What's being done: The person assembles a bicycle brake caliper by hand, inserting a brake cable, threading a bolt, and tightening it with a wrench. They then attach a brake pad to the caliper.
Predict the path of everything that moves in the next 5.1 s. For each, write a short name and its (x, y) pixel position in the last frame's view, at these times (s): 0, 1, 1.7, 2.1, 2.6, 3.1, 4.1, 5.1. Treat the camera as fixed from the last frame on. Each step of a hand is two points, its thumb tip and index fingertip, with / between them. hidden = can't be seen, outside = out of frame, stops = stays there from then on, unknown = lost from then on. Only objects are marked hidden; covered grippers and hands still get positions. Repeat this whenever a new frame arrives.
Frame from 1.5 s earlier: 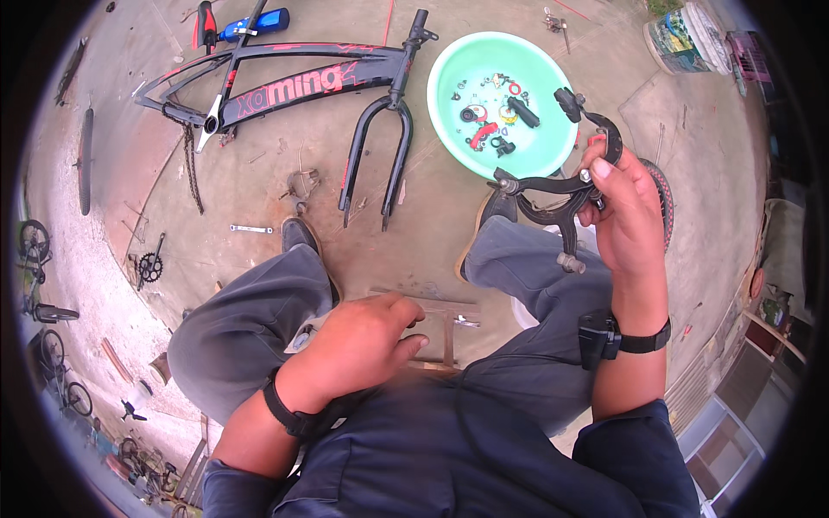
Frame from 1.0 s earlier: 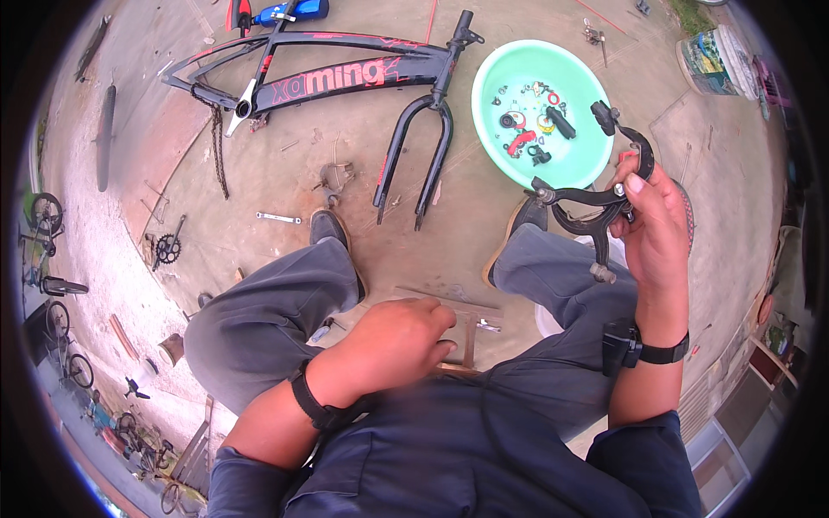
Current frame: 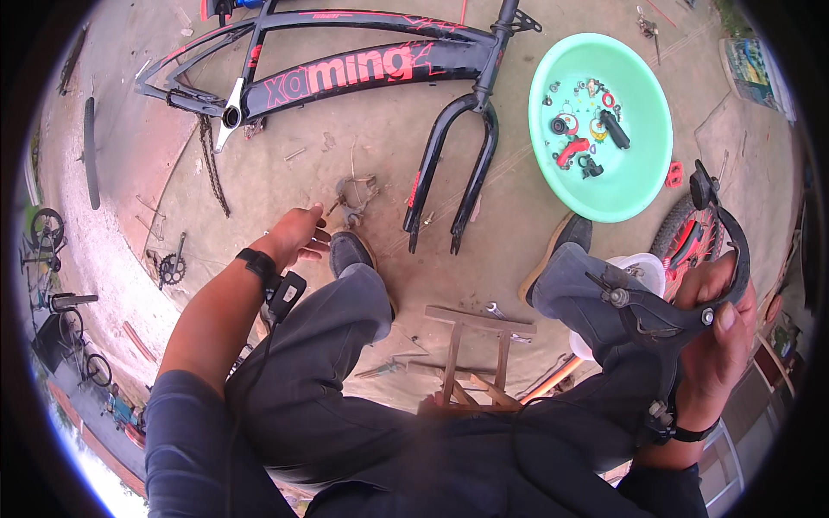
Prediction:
black brake caliper: (686, 324) (669, 315) (671, 307) (670, 310) (667, 310) (666, 313) (760, 300) (759, 341)
rusty brake caliper: (356, 197) (417, 251) (483, 288) (481, 290) (480, 291) (472, 288) (378, 242) (442, 288)
left hand: (319, 205)/(326, 227) (380, 337)/(398, 338) (447, 379)/(446, 360) (444, 382)/(446, 363) (445, 379)/(444, 366) (437, 377)/(437, 363) (379, 258)/(365, 267) (439, 309)/(426, 307)
right hand: (724, 313)/(700, 292) (699, 299)/(686, 283) (699, 282)/(687, 276) (699, 286)/(687, 277) (695, 286)/(684, 276) (711, 281)/(677, 280) (793, 294)/(771, 280) (788, 344)/(771, 327)

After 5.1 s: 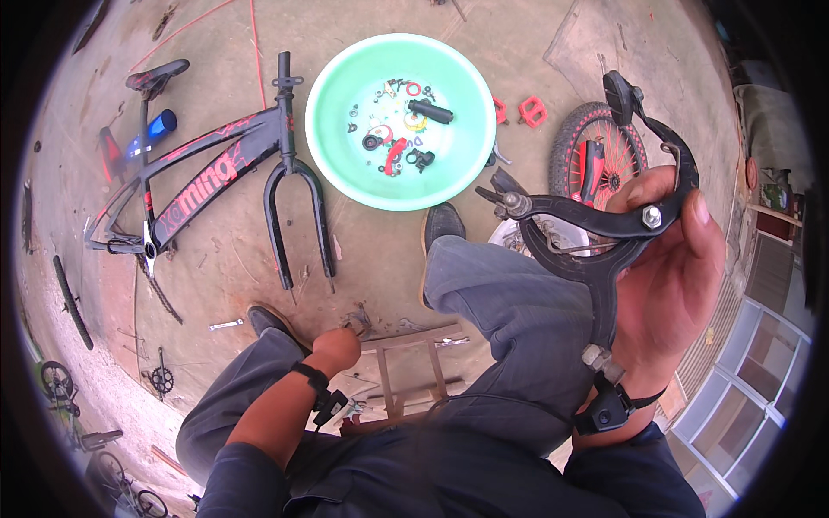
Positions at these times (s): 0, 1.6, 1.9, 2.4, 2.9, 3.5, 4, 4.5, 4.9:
black brake caliper: (624, 227) (349, 365) (334, 357) (327, 343) (337, 345) (337, 345) (336, 344) (332, 347) (321, 343)
left hand: (355, 342)/(348, 345) (366, 378)/(359, 346) (346, 371)/(340, 343) (338, 363)/(333, 331) (341, 372)/(340, 336) (341, 370)/(341, 334) (339, 367)/(341, 335) (335, 366)/(335, 337) (323, 362)/(323, 333)
right hand: (704, 192)/(635, 193) (348, 352)/(368, 333) (352, 344)/(360, 331) (357, 364)/(342, 328) (355, 359)/(346, 329) (355, 357)/(349, 328) (360, 358)/(348, 327) (360, 361)/(351, 321) (372, 307)/(376, 274)

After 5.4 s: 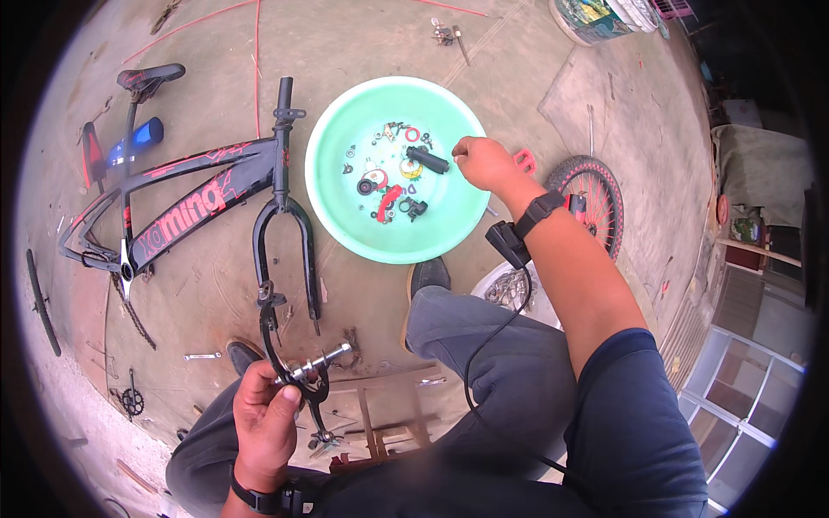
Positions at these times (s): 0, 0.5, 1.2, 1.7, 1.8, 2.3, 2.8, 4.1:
black brake caliper: (293, 377) (274, 331) (274, 317) (280, 327) (279, 335) (298, 379) (290, 417) (288, 424)
small dark nut: hidden hidden hidden (454, 123) (463, 119) (498, 148) (387, 362) hidden
left hand: (293, 389)/(289, 368) (273, 339)/(274, 328) (268, 322)/(273, 312) (273, 336)/(277, 324) (275, 345)/(277, 329) (294, 395)/(291, 370) (291, 436)/(290, 408) (299, 446)/(286, 421)
right hand: (460, 159)/(458, 154) (438, 149)/(437, 145) (436, 150)/(434, 144) (456, 132)/(459, 124) (466, 131)/(470, 122) (510, 150)/(493, 139) (399, 362)/(377, 339) (303, 440)/(277, 400)

